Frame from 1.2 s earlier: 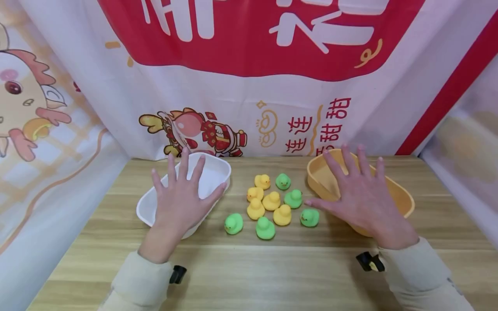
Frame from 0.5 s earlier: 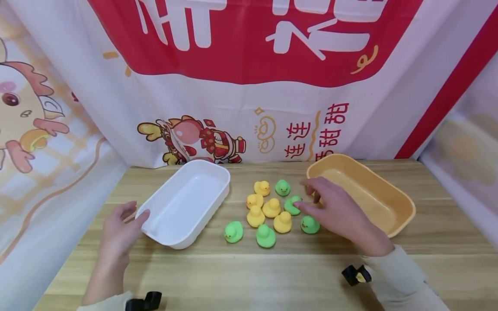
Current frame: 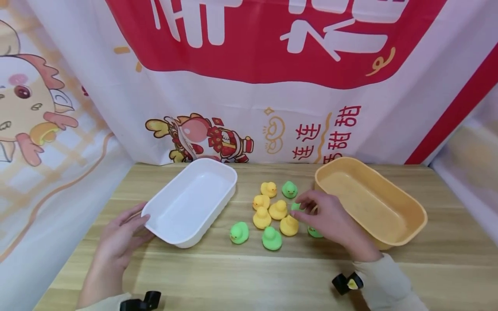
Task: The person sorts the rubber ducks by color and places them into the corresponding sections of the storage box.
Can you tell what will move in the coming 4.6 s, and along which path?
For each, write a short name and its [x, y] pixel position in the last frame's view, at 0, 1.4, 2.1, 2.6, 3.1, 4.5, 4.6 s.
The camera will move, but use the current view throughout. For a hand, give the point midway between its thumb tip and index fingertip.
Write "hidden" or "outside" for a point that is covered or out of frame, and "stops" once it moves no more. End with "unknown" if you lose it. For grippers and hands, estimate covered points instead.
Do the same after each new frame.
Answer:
yellow rubber duck: [289, 225] [289, 225] [287, 213] [268, 196] [246, 191] [163, 220] [161, 221]
right hand: [289, 208] [287, 220] [286, 206] [268, 193] [245, 188] [160, 216] [159, 216]

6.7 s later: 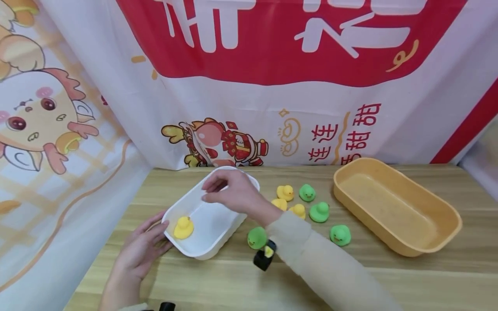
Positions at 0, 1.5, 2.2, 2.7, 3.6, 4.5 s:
yellow rubber duck: hidden [278, 224] [277, 224] [276, 224] [275, 221] [278, 209]
right hand: [199, 194] [274, 213] [273, 215] [272, 217] [273, 214] [278, 200]

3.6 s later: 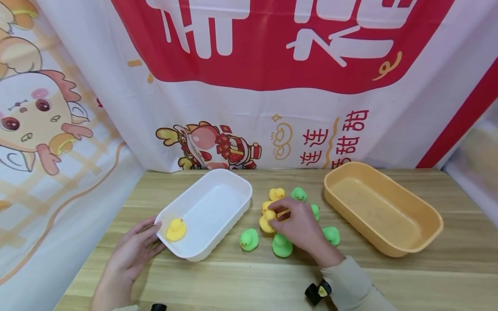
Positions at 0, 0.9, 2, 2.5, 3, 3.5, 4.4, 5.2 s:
yellow rubber duck: [268, 222] [270, 210] [254, 210] [225, 214] [206, 219] [193, 231] [192, 241] [191, 241]
right hand: [265, 215] [270, 201] [254, 201] [221, 205] [204, 212] [186, 225] [184, 237] [184, 237]

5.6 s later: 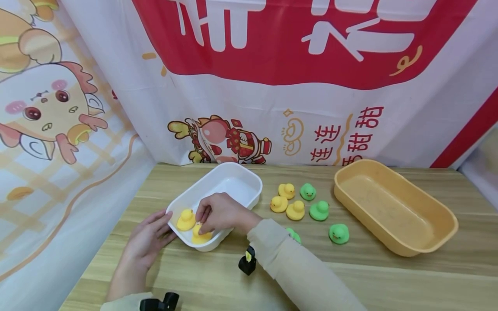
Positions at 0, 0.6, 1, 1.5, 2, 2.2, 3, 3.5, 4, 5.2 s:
right hand: [195, 226] [193, 218] [193, 215] [203, 202] [263, 196] [272, 197] [271, 195] [270, 200] [273, 201] [270, 196]

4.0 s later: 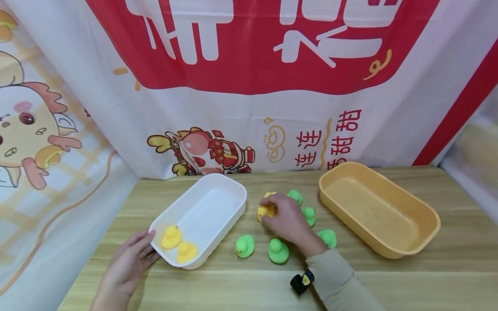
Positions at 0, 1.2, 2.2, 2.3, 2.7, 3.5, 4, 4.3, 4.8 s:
yellow rubber duck: [265, 212] [262, 209] [260, 207] [259, 209] [259, 211] [229, 211] [220, 214] [210, 217] [195, 227]
right hand: [258, 210] [254, 206] [255, 204] [256, 206] [254, 208] [223, 207] [212, 211] [201, 217] [188, 226]

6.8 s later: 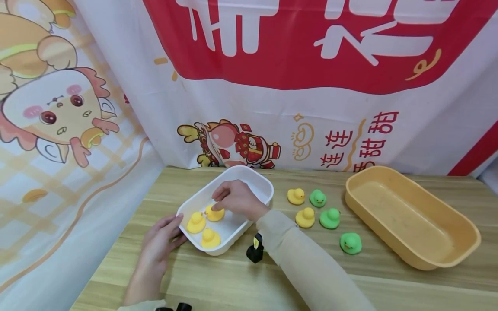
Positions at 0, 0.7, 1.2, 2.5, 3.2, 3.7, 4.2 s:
right hand: [209, 203] [210, 199] [210, 199] [215, 181] [283, 188] [303, 202] [303, 204]

